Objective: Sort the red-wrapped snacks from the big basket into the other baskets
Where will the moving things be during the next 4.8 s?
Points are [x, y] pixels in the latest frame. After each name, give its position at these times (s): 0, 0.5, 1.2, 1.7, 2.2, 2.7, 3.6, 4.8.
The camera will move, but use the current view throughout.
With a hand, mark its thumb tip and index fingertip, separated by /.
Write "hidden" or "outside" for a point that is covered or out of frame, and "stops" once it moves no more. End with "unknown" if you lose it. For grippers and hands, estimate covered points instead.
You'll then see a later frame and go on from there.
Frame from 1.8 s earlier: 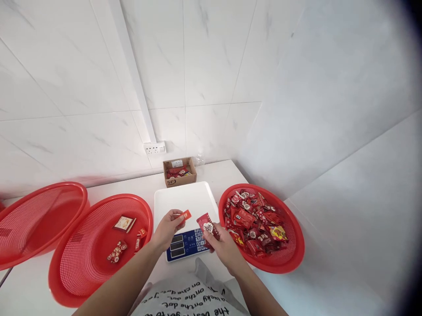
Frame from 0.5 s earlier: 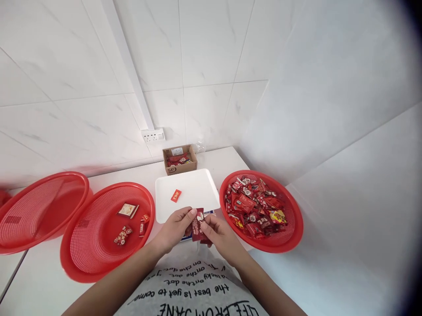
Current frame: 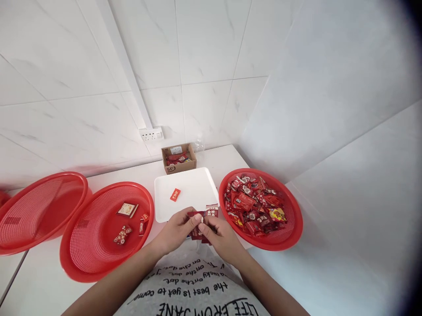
small maroon snack packet: [196, 225] [187, 198] stops
long red and white cartoon packet: [211, 213] [220, 210] [198, 206] [205, 213] [207, 225] [199, 211] [176, 196] [173, 199]
left hand: [201, 213]/[198, 225] [186, 196]/[187, 203] [197, 202]/[191, 203] [211, 227]/[215, 232] [211, 244]/[226, 246] [206, 229]/[204, 237] [188, 208]/[182, 214] [191, 232]/[188, 237]
right hand: [199, 222]/[207, 234] [198, 228]/[196, 228] [208, 221]/[207, 211] [209, 230]/[197, 237] [218, 249]/[207, 264] [203, 228]/[201, 246] [213, 228]/[210, 229] [248, 198]/[251, 194]

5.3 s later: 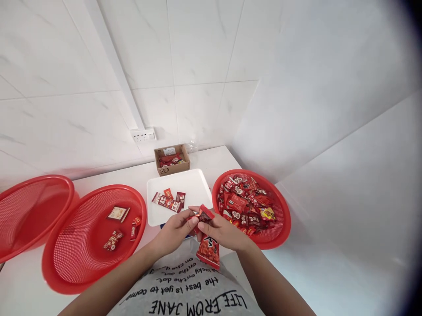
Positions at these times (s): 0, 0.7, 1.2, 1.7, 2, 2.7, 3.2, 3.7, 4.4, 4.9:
bright red date snack packet: [209, 250] [206, 261] [212, 287] [207, 274] [213, 285] [217, 229] [221, 261] [221, 240] [195, 230] [195, 228]
dark snack packet with red edges: [203, 215] [201, 226] [206, 238] [199, 225] [200, 231] [189, 218] [193, 220] [195, 215] [177, 220] [179, 223]
left hand: [200, 217]/[200, 227] [197, 220]/[194, 238] [200, 228]/[201, 235] [205, 235]/[205, 237] [210, 242]/[206, 248] [197, 219]/[200, 216] [208, 228]/[204, 224] [210, 219]/[206, 218] [192, 221]/[190, 223] [190, 220]/[191, 223]
right hand: [198, 222]/[189, 213] [208, 226]/[196, 232] [199, 250]/[205, 231] [205, 225]/[204, 231] [204, 229]/[213, 242] [219, 213]/[216, 205] [217, 235]/[215, 251] [205, 234]/[205, 241] [190, 225]/[188, 239] [189, 231]/[182, 232]

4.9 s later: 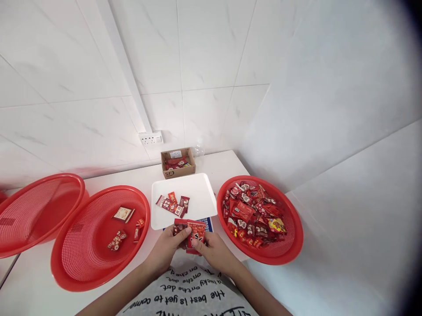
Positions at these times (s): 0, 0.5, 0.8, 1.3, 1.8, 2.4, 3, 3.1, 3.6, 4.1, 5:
small maroon snack packet: [184, 203] [184, 203] [184, 203] [184, 203] [184, 203] [184, 203] [184, 203] [184, 203] [192, 196] [188, 203] [189, 204]
long red and white cartoon packet: [170, 206] [170, 206] [170, 206] [170, 206] [170, 206] [170, 206] [170, 206] [170, 206] [180, 201] stops
bright red date snack packet: [196, 237] [202, 235] [204, 242] [205, 241] [200, 240] [201, 220] [199, 195] stops
dark snack packet with red edges: [181, 229] [180, 233] [183, 237] [184, 238] [181, 235] [168, 223] [162, 228] [163, 227] [165, 228] [169, 229] [189, 243]
left hand: [192, 227]/[193, 230] [194, 235]/[192, 239] [196, 240]/[191, 246] [198, 244]/[194, 244] [196, 241]/[192, 240] [177, 227]/[176, 230] [170, 227]/[168, 229] [171, 226]/[168, 228] [172, 226]/[170, 231] [177, 233]/[174, 230] [191, 244]/[189, 249]
right hand: [191, 239]/[183, 239] [197, 233]/[194, 244] [197, 238]/[189, 244] [195, 237]/[192, 248] [191, 237]/[186, 239] [194, 226]/[197, 229] [187, 216]/[186, 203] [179, 221]/[178, 207] [187, 210]/[186, 199] [187, 211]/[188, 201] [199, 237]/[199, 246]

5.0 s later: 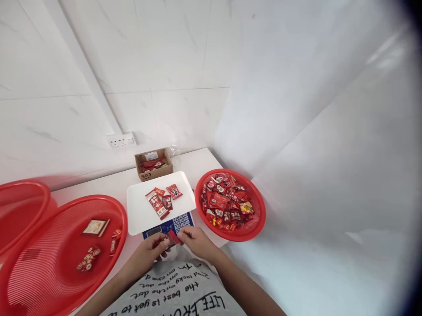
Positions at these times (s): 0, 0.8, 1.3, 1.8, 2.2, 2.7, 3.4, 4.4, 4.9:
long red and white cartoon packet: [157, 205] [157, 205] [157, 205] [157, 205] [157, 205] [157, 205] [157, 205] [144, 202] [109, 211]
dark snack packet with red edges: [171, 240] [165, 238] [165, 236] [158, 227] [148, 213] [185, 228] [211, 214] stops
red plastic mesh basket: [13, 219] [13, 219] [13, 219] [13, 219] [13, 219] [13, 219] [80, 206] [72, 212] [72, 212]
left hand: [172, 239]/[171, 246] [167, 235]/[167, 239] [166, 233]/[168, 237] [160, 228]/[162, 227] [152, 213]/[152, 213] [183, 235]/[188, 223] [102, 227]/[103, 227] [139, 207]/[146, 201] [155, 202]/[150, 188]
right hand: [180, 232]/[181, 241] [217, 225]/[217, 215] [218, 213]/[216, 213] [213, 208]/[212, 208] [211, 213]/[209, 213] [187, 225]/[183, 224] [206, 209]/[207, 209] stops

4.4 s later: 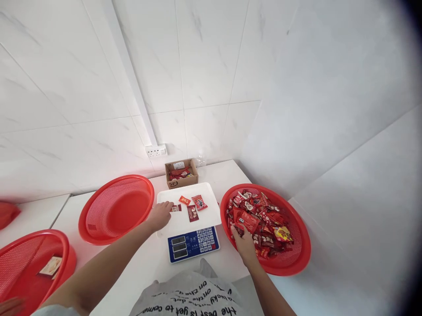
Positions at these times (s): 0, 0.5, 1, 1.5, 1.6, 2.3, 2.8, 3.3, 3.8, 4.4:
small orange-red candy: [185, 200] [185, 200] [189, 194] [166, 200] [161, 201] [120, 212] stops
long red and white cartoon packet: [171, 208] [141, 211] stops
bright red date snack packet: [199, 203] [199, 203] [200, 202] [182, 200] [169, 198] [129, 213] stops
dark snack packet with red edges: [238, 230] [237, 230] [239, 227] [238, 228] [237, 227] [213, 228] [219, 231] [217, 239] [227, 239] [226, 244]
small orange-red candy: hidden hidden hidden hidden hidden [206, 228] [205, 233] [201, 241] [207, 243] [207, 237]
left hand: [166, 212]/[172, 207] [180, 210]/[176, 195] [206, 209]/[204, 200] [185, 201]/[182, 201] [172, 196]/[169, 198] [199, 223]/[200, 226] [203, 230]/[199, 229] [208, 240]/[199, 251] [203, 234]/[195, 258] [205, 238]/[206, 236]
right hand: [233, 225]/[232, 225] [232, 225]/[232, 225] [233, 224]/[232, 223] [233, 224]/[232, 224] [233, 225]/[232, 224] [209, 230]/[207, 216] [210, 230]/[212, 224] [206, 239]/[208, 232] [213, 238]/[215, 230] [214, 240]/[213, 235]

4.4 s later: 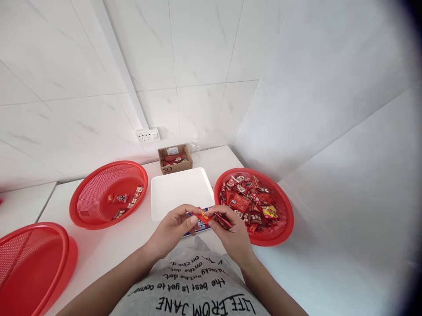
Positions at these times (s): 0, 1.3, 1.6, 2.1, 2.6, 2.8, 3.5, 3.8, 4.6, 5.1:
dark snack packet with red edges: [222, 220] [201, 229] [204, 222] [182, 212] [178, 198] stops
small orange-red candy: [202, 217] [177, 189] stops
small orange-red candy: hidden hidden hidden hidden hidden hidden [204, 218] [205, 218] [202, 234] [199, 236]
dark red packet with white emblem: hidden hidden hidden hidden hidden hidden [214, 212] [212, 232] [214, 246] [209, 251]
left hand: [200, 217]/[201, 216] [205, 216]/[201, 223] [198, 211]/[197, 217] [176, 209]/[175, 205] [174, 200]/[173, 198] [178, 209]/[178, 206] [203, 213]/[199, 219] [203, 215]/[199, 222] [211, 239]/[196, 245] [213, 238]/[194, 246]
right hand: [209, 219]/[208, 215] [195, 229]/[194, 234] [211, 215]/[208, 222] [238, 226]/[240, 212] [241, 225]/[239, 213] [243, 220]/[238, 217] [213, 210]/[211, 208] [208, 220]/[205, 225] [208, 231]/[212, 246] [206, 239]/[206, 251]

